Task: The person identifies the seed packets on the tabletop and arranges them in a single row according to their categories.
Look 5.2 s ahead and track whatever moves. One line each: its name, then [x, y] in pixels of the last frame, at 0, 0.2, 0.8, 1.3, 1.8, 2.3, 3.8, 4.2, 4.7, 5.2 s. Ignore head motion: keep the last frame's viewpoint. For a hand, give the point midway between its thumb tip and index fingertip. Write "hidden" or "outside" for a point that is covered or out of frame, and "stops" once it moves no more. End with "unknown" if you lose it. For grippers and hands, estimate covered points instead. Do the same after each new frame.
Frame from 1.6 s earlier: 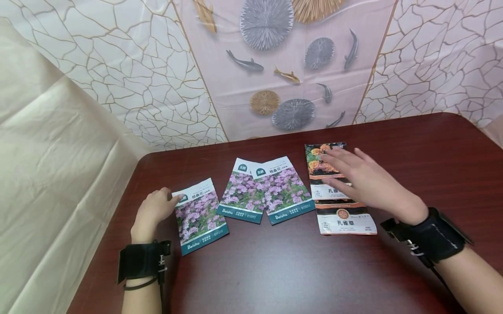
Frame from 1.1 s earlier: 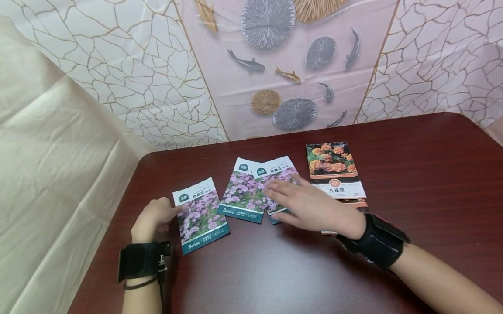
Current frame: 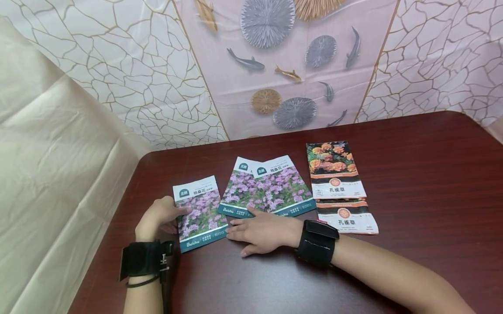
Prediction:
purple flower seed packet: [200, 213] [201, 213] [197, 213] [186, 207] [174, 194] [169, 194] [160, 200] stops
left hand: [191, 213] [192, 214] [184, 217] [174, 208] [162, 194] [157, 194] [158, 202] [159, 201] [171, 191] [193, 184]

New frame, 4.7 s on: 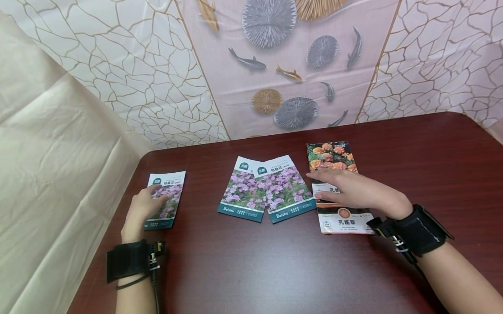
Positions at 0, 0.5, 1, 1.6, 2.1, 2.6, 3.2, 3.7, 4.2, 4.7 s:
purple flower seed packet: [244, 188] [244, 188] [244, 188] [244, 188] [245, 188] [243, 186] [235, 181] [213, 175] [203, 182] [201, 191]
left hand: [172, 190] [194, 183] [217, 188] [227, 194] [227, 199] [228, 196] [220, 193] [198, 190] [189, 196] [187, 209]
right hand: [316, 186] [314, 186] [291, 199] [267, 225] [266, 229] [268, 230] [270, 220] [274, 207] [286, 182] [304, 168]

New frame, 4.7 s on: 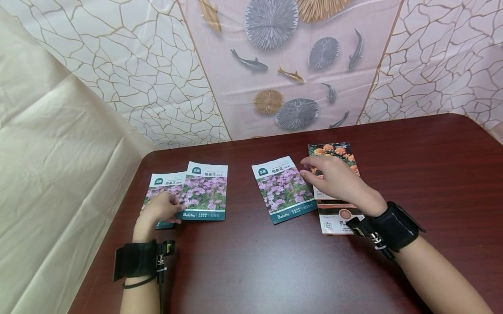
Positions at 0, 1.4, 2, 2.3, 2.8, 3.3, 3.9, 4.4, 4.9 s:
left hand: [188, 209] [189, 214] [187, 212] [187, 202] [202, 192] [218, 191] [252, 190] [264, 191] [268, 192]
right hand: [306, 169] [266, 231] [268, 230] [269, 226] [279, 208] [299, 191] [307, 201] [309, 211] [311, 213]

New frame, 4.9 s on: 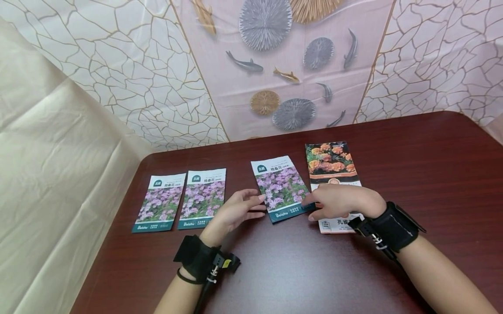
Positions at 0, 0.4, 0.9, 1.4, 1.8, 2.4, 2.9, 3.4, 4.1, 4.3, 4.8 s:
purple flower seed packet: [281, 188] [282, 189] [283, 189] [281, 186] [278, 182] [274, 177] [272, 173] [266, 170] [260, 171] [259, 173] [257, 175]
left hand: [266, 193] [272, 196] [274, 197] [271, 195] [267, 193] [260, 189] [257, 187] [248, 185] [241, 185] stops
right hand: [309, 212] [309, 212] [310, 213] [308, 210] [306, 208] [306, 194] [305, 182] [298, 186] [294, 191] [293, 192] [289, 192]

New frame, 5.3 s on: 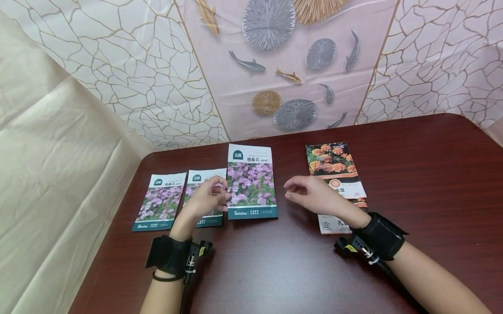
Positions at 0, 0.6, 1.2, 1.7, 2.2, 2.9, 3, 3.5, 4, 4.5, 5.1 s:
purple flower seed packet: [251, 181] [250, 191] stops
left hand: [235, 191] [233, 197] [233, 202] [235, 200] [235, 202] [235, 199] [235, 198] [242, 194] [257, 193] [275, 197] [315, 211]
right hand: [290, 193] [280, 224] [283, 236] [281, 232] [281, 228] [280, 228] [279, 227] [283, 208] [305, 181] [325, 163] [324, 180]

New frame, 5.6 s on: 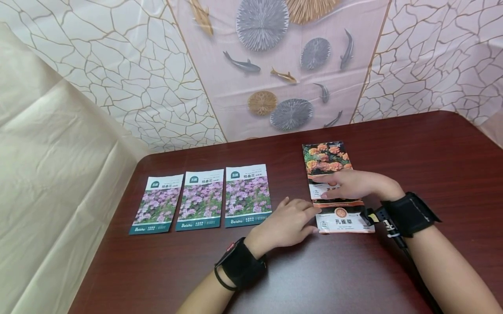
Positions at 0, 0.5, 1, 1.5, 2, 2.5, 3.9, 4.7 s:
orange marigold seed packet: [330, 167] [335, 166] [352, 162] [354, 164] [354, 164] [354, 164] [355, 156] [325, 156]
orange marigold seed packet: [340, 212] [347, 210] [364, 207] [367, 203] stops
left hand: [323, 219] [318, 218] [309, 215] [302, 211] [304, 213] [314, 220] [320, 202] [299, 181]
right hand: [320, 187] [325, 186] [340, 180] [344, 169] [361, 157] [379, 167] [383, 159] [356, 158]

